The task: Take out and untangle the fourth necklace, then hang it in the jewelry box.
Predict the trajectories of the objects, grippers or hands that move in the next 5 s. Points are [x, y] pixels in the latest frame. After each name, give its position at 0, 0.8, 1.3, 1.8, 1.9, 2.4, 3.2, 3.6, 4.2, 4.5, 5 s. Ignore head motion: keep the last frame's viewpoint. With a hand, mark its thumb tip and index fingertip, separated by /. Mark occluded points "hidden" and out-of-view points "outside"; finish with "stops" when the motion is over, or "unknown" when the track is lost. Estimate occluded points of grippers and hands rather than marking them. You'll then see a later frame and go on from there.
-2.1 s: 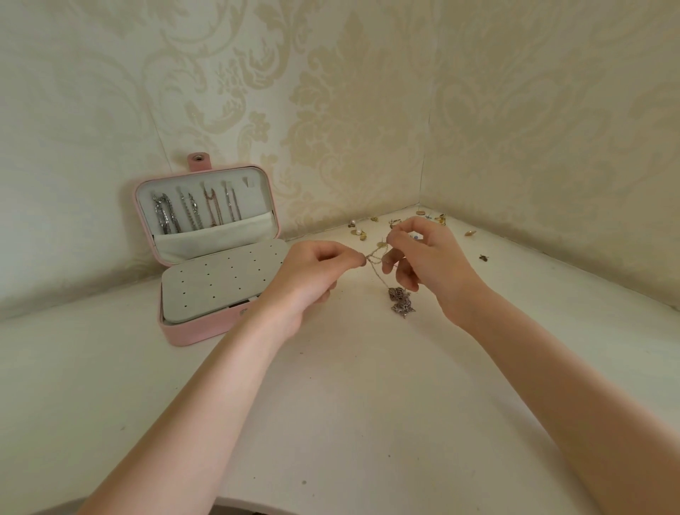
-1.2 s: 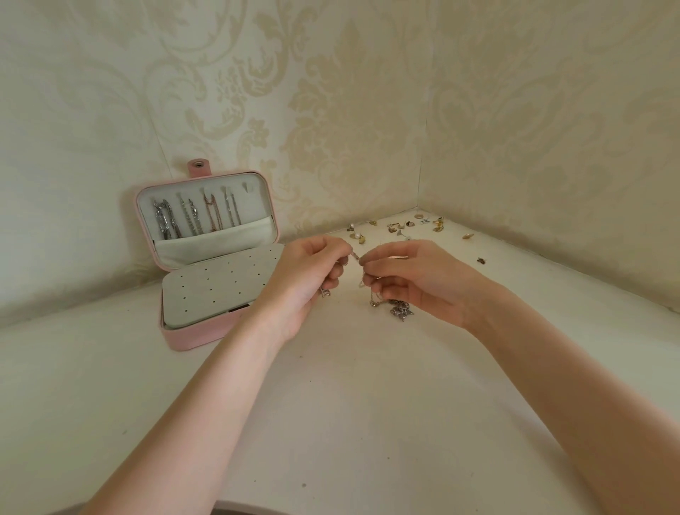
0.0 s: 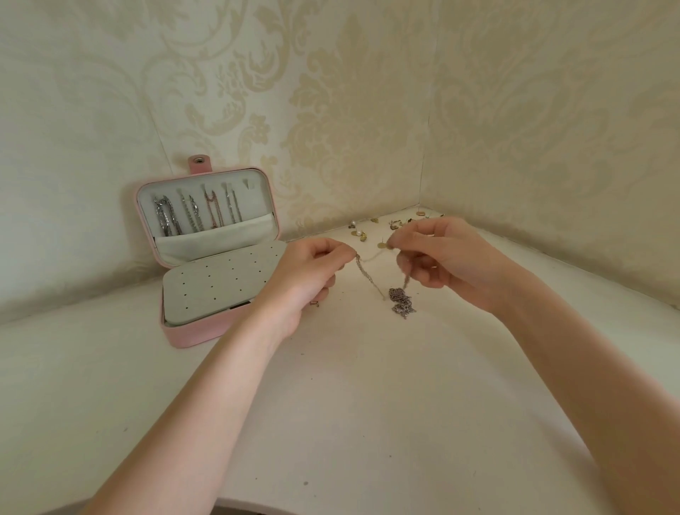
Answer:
thin silver necklace with bar pendant: [368, 267] [371, 277] [383, 279] [382, 298] [381, 300] [383, 314] [387, 285] [377, 271] [380, 269] [380, 269] [354, 264]
left hand: [352, 255]/[351, 262] [365, 248]/[369, 255] [375, 254]/[378, 251] [380, 276]/[379, 271] [381, 282]/[379, 278] [390, 290]/[379, 288] [387, 255]/[389, 261] [383, 259]/[384, 265] [373, 262]/[377, 264] [359, 254]/[367, 257] [331, 226]/[336, 219]
right hand: [389, 242]/[391, 253] [369, 258]/[368, 265] [378, 258]/[380, 269] [380, 280]/[386, 288] [380, 285]/[387, 292] [379, 294]/[388, 295] [390, 244]/[397, 245] [416, 206]/[422, 210] [417, 234]/[418, 238] [419, 228]/[417, 229] [406, 227]/[423, 234]

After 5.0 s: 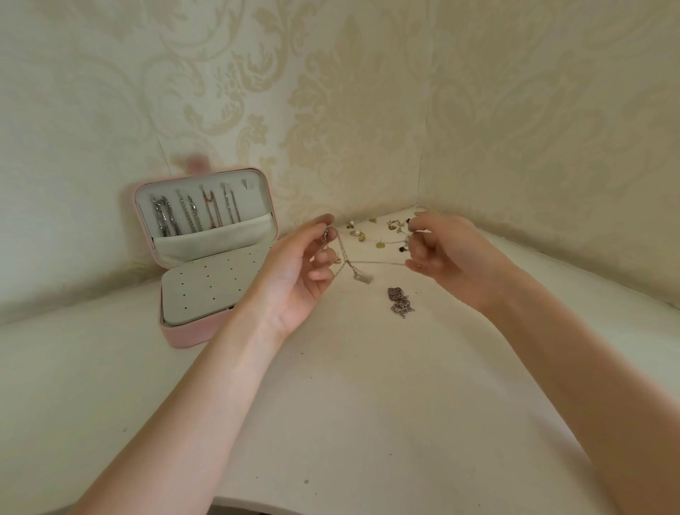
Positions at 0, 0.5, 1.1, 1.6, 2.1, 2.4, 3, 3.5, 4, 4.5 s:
thin silver necklace with bar pendant: [353, 263] [357, 274] [359, 279] [359, 290] [362, 282] [364, 278] [367, 267] [356, 251] [356, 282] [349, 230]
left hand: [329, 226]/[335, 219] [340, 224]/[358, 205] [345, 219]/[353, 203] [372, 277]/[365, 277] [359, 264]/[360, 274] [360, 269]/[357, 274] [363, 257]/[360, 257] [311, 218]/[315, 213] [304, 219]/[307, 202] [328, 263]/[335, 275]
right hand: [405, 227]/[421, 234] [378, 270]/[361, 268] [352, 315]/[344, 273] [354, 306]/[356, 266] [381, 273]/[385, 262] [383, 237]/[383, 258] [375, 232]/[378, 255] [420, 212]/[388, 255] [440, 195]/[392, 234] [440, 157]/[394, 156]

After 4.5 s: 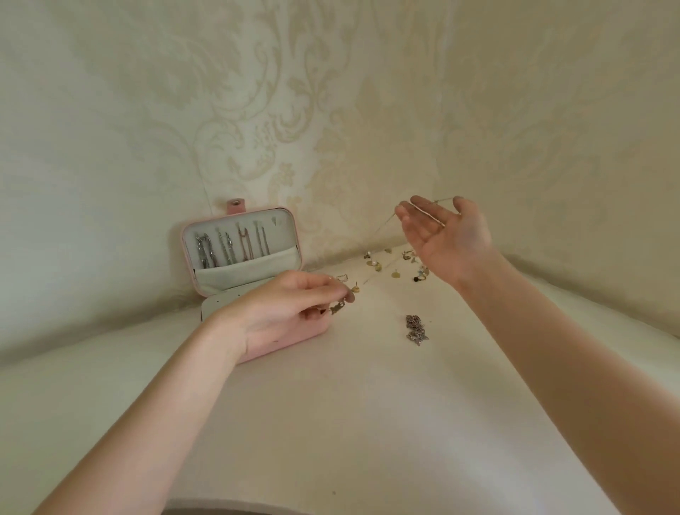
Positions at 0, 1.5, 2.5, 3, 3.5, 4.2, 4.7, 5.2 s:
thin silver necklace with bar pendant: [368, 265] [279, 234] [248, 192] [260, 209] [268, 221] [252, 217] [257, 211] [261, 215]
left hand: [350, 295]/[355, 306] [232, 236]/[224, 235] [259, 201]/[259, 201] [250, 216]/[255, 233] [252, 213]/[241, 238] [255, 225]/[262, 204] [254, 218]/[254, 219] [249, 221]/[247, 223]
right hand: [448, 200]/[407, 200] [288, 226]/[286, 243] [241, 182]/[248, 184] [262, 196]/[271, 202] [277, 215]/[286, 222] [249, 214]/[254, 218] [253, 199]/[262, 204] [268, 196]/[275, 200]

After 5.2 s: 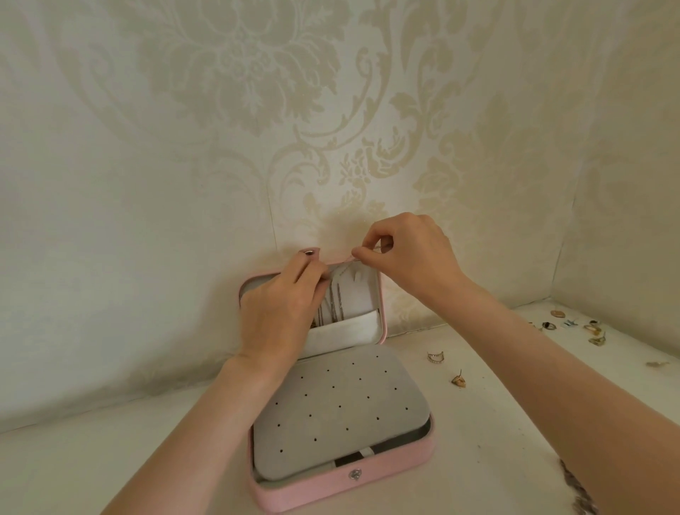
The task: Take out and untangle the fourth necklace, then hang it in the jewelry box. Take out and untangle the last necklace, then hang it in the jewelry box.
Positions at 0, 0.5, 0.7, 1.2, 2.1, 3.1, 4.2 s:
thin silver necklace with bar pendant: [341, 270] [343, 285] [331, 281] [342, 287] [335, 303] [354, 313] [354, 313]
silver necklace with butterfly pendant: [577, 490] [577, 490] hidden hidden hidden [579, 482] [539, 404]
left hand: [325, 275]/[321, 277] [348, 289]/[346, 289] [323, 283]/[327, 288] [327, 286]/[314, 279] [329, 344]/[315, 342] [580, 464]/[572, 446] [534, 378]/[542, 377]
right hand: [353, 244]/[360, 249] [339, 280]/[346, 284] [333, 273]/[340, 278] [354, 279]/[364, 287] [342, 284]/[340, 281] [572, 447]/[566, 456] [564, 417]/[566, 414]

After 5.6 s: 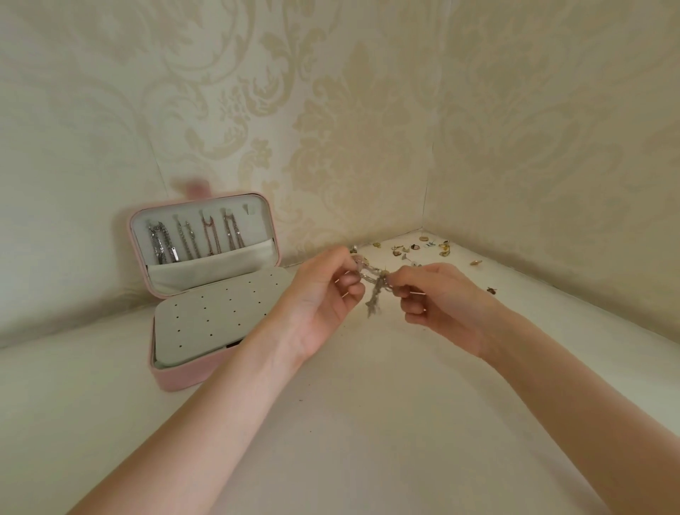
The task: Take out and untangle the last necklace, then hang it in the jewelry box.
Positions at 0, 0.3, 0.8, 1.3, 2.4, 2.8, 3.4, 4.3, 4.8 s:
silver necklace with butterfly pendant: [377, 286] [414, 273] [392, 280] [395, 290] [393, 311] [389, 318] stops
left hand: [359, 267]/[348, 258] [374, 284]/[371, 282] [390, 268]/[394, 256] [390, 290]/[392, 288] [390, 284]/[389, 286] [386, 296]/[385, 300] [383, 300]/[381, 303] [390, 300]/[383, 283] [388, 296]/[370, 272]
right hand: [383, 283]/[397, 290] [440, 243]/[445, 247] [398, 248]/[401, 256] [410, 253]/[405, 261] [391, 289]/[388, 292] [391, 296]/[382, 302] [391, 297]/[383, 301] [388, 301]/[388, 300] [385, 298]/[381, 296]

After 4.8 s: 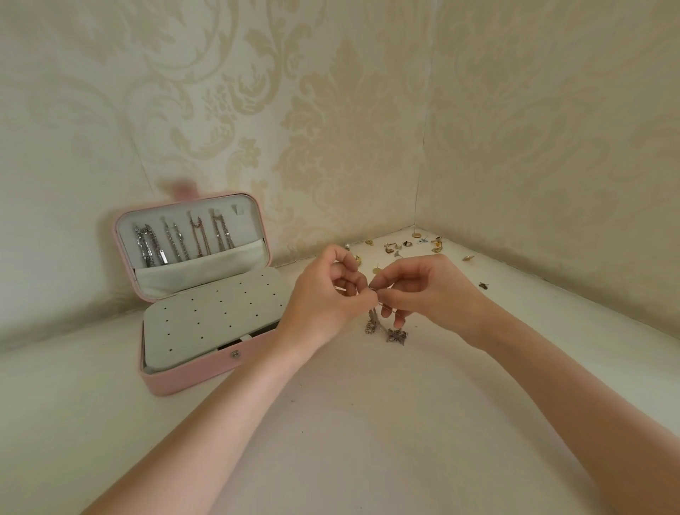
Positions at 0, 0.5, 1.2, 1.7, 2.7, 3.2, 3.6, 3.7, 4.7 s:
silver necklace with butterfly pendant: [379, 317] [380, 311] [387, 318] [395, 319] [381, 336] [368, 321] [374, 321] [379, 322] [377, 289]
left hand: [379, 294]/[360, 270] [372, 283]/[383, 279] [382, 285]/[385, 281] [393, 293]/[390, 291] [375, 318]/[374, 318] [369, 296]/[363, 295] [368, 287]/[368, 286] [371, 289]/[364, 287] [364, 256]/[356, 240]
right hand: [376, 296]/[372, 294] [377, 290]/[376, 289] [382, 280]/[386, 290] [386, 286]/[392, 290] [373, 306]/[380, 310] [370, 291]/[366, 291] [371, 289]/[377, 299] [372, 290]/[382, 300] [377, 272]/[388, 277]

